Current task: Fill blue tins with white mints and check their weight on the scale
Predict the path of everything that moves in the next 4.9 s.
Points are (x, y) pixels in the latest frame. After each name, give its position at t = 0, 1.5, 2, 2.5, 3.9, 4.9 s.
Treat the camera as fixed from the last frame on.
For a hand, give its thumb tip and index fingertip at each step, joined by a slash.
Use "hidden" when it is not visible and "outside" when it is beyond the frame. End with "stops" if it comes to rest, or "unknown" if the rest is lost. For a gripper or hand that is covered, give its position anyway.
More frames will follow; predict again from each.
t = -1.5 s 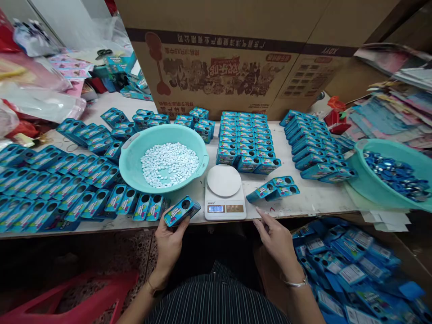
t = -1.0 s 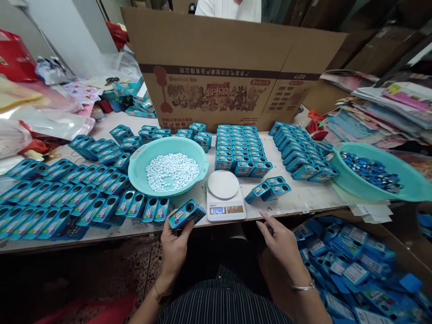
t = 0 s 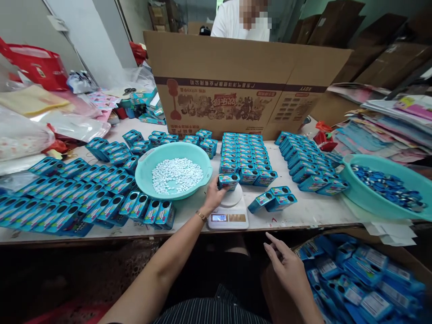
handful of white mints: hidden (166, 184) (173, 166) (193, 165) (245, 161) (270, 167)
left hand: (231, 185)/(227, 176) (205, 194)/(209, 191) unknown
right hand: (267, 245)/(264, 234) (162, 190)/(163, 186) (175, 157)/(169, 157) (197, 154)/(194, 155) (252, 148)/(247, 155) (273, 155)/(271, 162)

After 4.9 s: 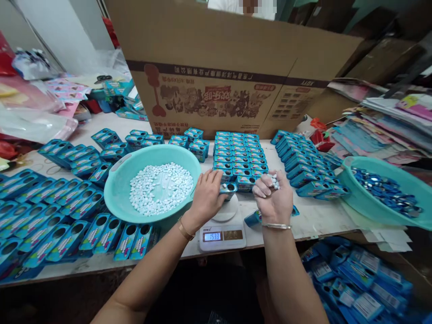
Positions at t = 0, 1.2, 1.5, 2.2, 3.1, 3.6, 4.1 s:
blue mint tin: (227, 189) (276, 140) (273, 141) (268, 142) stops
blue mint tin: (252, 219) (252, 219) (252, 219) (254, 193) (227, 194) (228, 194) (231, 192)
handful of white mints: (273, 182) (337, 230) (352, 241) (336, 253) (285, 217) (256, 181) (243, 175)
left hand: (224, 193)/(223, 174) (279, 140)/(282, 135) (281, 146)/(283, 129) (249, 202)/(260, 175) (228, 199)/(233, 167) (228, 202)/(229, 182) (232, 199)/(229, 188)

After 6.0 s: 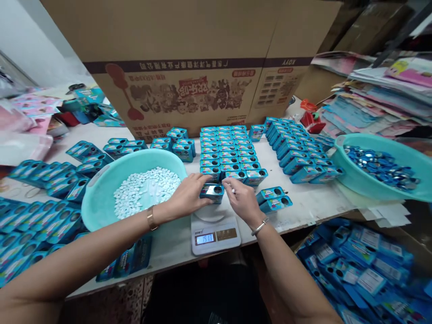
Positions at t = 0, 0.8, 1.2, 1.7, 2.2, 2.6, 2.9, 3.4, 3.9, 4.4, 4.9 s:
blue mint tin: (212, 193) (265, 134) (266, 137) (258, 136) stops
blue mint tin: (270, 194) (270, 194) (270, 194) (272, 195) (260, 185) (212, 192) (204, 197) (205, 193) (209, 192) (191, 170) (132, 186)
handful of white mints: hidden hidden hidden hidden hidden (293, 230) (275, 218) (241, 182) hidden hidden hidden
left hand: (211, 201)/(213, 181) (266, 137)/(264, 132) (265, 138)/(267, 132) (262, 209)/(278, 185) (251, 195)/(265, 173) (204, 203)/(214, 172) (195, 201)/(193, 159) (200, 204)/(201, 179) (210, 201)/(211, 179) (192, 179)/(195, 162) (127, 189)/(137, 179)
right hand: (224, 186)/(219, 185) (328, 213)/(313, 210) unknown

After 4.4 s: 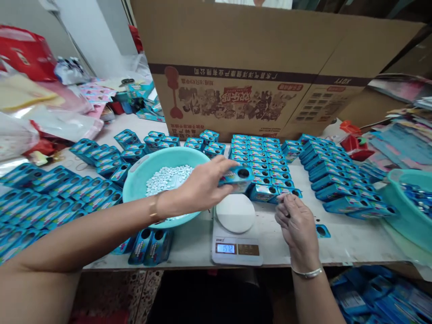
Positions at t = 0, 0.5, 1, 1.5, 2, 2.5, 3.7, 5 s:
blue mint tin: (236, 177) (170, 180) (175, 179) (232, 188) (247, 209) (247, 205) hidden (295, 157)
blue mint tin: (321, 231) (321, 231) (321, 231) (321, 231) (321, 231) (321, 231) (321, 231) (240, 204)
left hand: (234, 186)/(238, 170) (165, 181)/(173, 174) (169, 182)/(177, 174) (230, 194)/(232, 180) (248, 216)/(258, 166) (246, 213)/(256, 181) (308, 161)/(316, 147) (236, 203)/(233, 156)
right hand: (283, 194)/(277, 201) (287, 202)/(280, 206) (299, 210)/(292, 213) (319, 220)/(307, 223) (343, 239)/(334, 243) (366, 248)/(357, 256) (407, 288)/(389, 292) (329, 239)/(326, 247)

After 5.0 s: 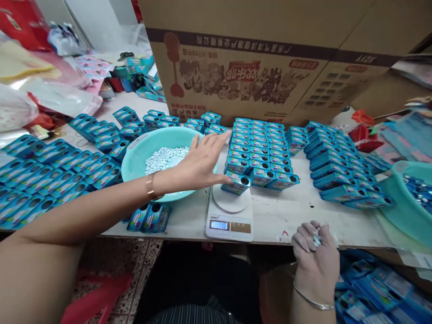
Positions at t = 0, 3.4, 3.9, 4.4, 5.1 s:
blue mint tin: (236, 183) (265, 135) (304, 148) (299, 150) (299, 150)
left hand: (232, 181)/(233, 134) (275, 141)/(272, 128) (309, 155)/(313, 151) (239, 135)/(236, 113) (163, 221)/(138, 209)

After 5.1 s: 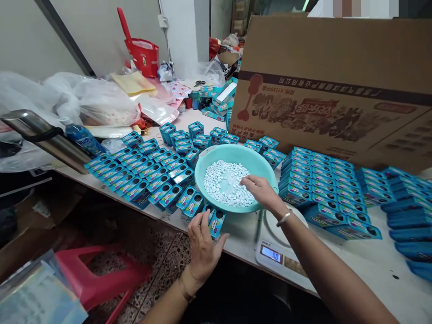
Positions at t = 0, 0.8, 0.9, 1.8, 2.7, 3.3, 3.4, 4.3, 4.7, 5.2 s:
blue mint tin: (216, 223) (216, 223) (219, 224) (228, 245) (322, 221) (316, 220) (314, 221) (310, 214) stops
handful of white mints: hidden hidden (239, 181) (276, 171) (385, 264) (393, 260) (378, 249) (346, 207) (348, 209) (367, 213)
left hand: (223, 229)/(210, 211) (213, 235)/(223, 231) (215, 235)/(220, 228) (221, 248)/(228, 239) (309, 226)/(319, 198) (311, 227)/(321, 199) (313, 230)/(324, 203) (312, 222)/(315, 213) (315, 224)/(314, 213) (316, 227)/(317, 207)
right hand: (240, 179)/(240, 187) (229, 187)/(230, 189) (233, 173)/(232, 178) (279, 159)/(277, 163) (392, 251)/(393, 257) (408, 240)/(392, 245) (390, 227)/(374, 232) (377, 193)/(349, 199) (376, 192)/(352, 200) (393, 196)/(370, 205)

